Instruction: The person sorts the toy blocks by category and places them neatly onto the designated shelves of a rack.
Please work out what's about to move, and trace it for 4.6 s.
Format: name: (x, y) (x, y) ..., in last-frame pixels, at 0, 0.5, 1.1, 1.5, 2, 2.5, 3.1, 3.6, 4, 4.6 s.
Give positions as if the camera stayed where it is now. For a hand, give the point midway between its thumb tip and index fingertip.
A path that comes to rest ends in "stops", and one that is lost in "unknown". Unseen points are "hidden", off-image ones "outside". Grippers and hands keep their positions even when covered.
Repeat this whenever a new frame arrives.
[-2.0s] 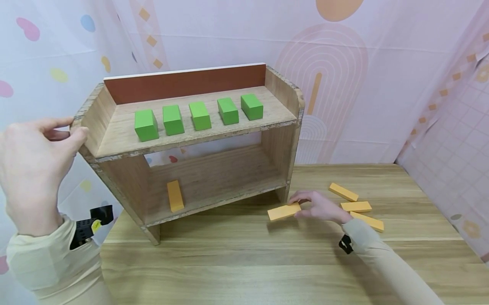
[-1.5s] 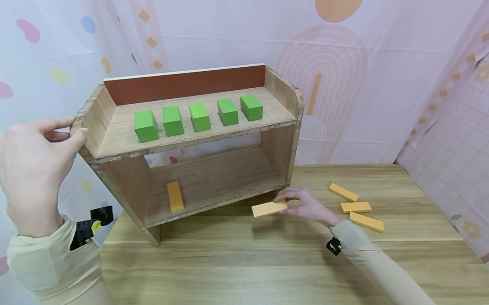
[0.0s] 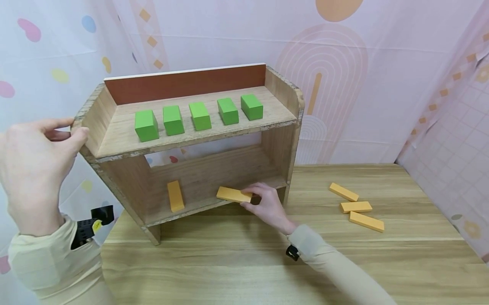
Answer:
orange wooden block: (234, 195) (221, 196) (214, 199) (209, 198) (205, 199) (205, 197) (199, 193) stops
right hand: (231, 197) (218, 201) (214, 204) (205, 205) (202, 214) (199, 216) (195, 212) (193, 209) (193, 210) (208, 215)

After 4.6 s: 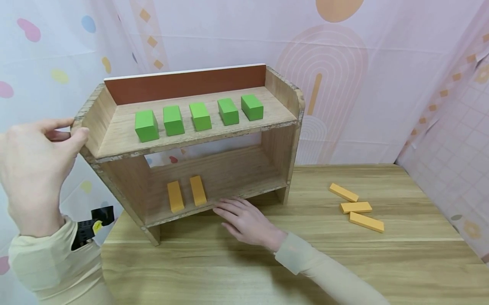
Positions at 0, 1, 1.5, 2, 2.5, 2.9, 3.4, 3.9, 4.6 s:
orange wooden block: (344, 192) (344, 192) (344, 192) (344, 192) (343, 192) (342, 192) (341, 191) (338, 190) (327, 187)
right hand: (208, 215) (280, 203) (312, 191) (326, 185) (333, 191) (332, 192) (331, 190) (329, 189) (319, 189)

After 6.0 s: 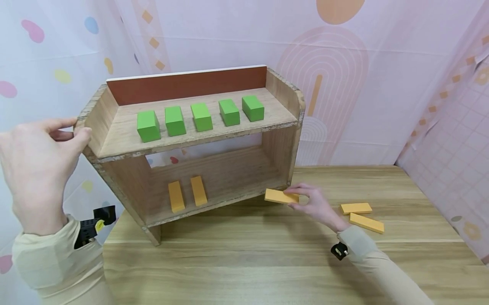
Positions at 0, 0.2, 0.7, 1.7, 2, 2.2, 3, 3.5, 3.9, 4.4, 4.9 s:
orange wooden block: (281, 197) (275, 196) (258, 192) (236, 192) (232, 192) (230, 195) (229, 193) (225, 190) (223, 189) (223, 189) (220, 186)
right hand: (275, 198) (268, 198) (251, 194) (229, 195) (224, 198) (224, 201) (224, 210) (216, 207) (217, 208) (219, 210) (214, 208)

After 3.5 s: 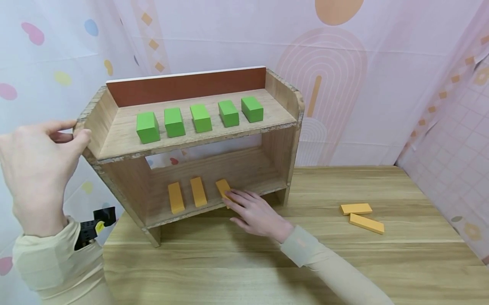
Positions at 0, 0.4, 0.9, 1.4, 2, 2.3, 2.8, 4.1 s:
right hand: (216, 208) (217, 209) (218, 211) (213, 209) (213, 211) (219, 213) (240, 214) (332, 196)

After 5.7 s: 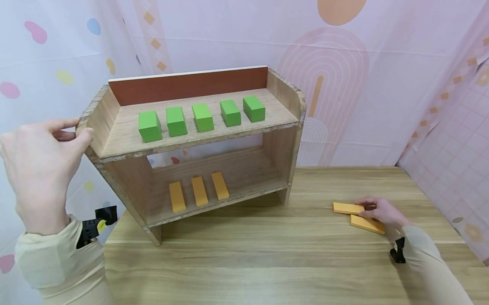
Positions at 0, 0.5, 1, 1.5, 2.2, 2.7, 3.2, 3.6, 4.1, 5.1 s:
orange wooden block: (348, 208) (343, 207) (332, 204) (317, 200) (292, 200) (276, 199) (265, 194) (257, 190) (250, 188) (246, 186)
right hand: (343, 208) (338, 206) (327, 202) (312, 198) (288, 200) (274, 200) (261, 196) (254, 194) (245, 192) (236, 205)

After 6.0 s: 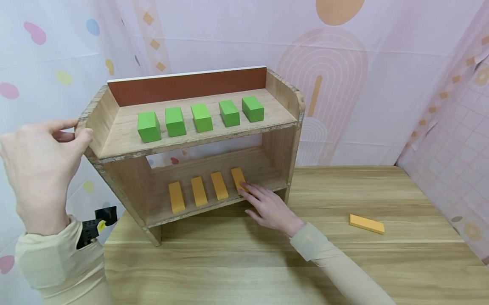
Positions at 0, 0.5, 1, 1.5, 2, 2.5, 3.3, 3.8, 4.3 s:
orange wooden block: (367, 224) (367, 224) (367, 224) (367, 224) (367, 224) (367, 224) (364, 224) (355, 223) (336, 217)
right hand: (231, 199) (231, 199) (249, 200) (280, 206) (314, 206) (340, 210) (350, 222) (341, 221) (324, 216)

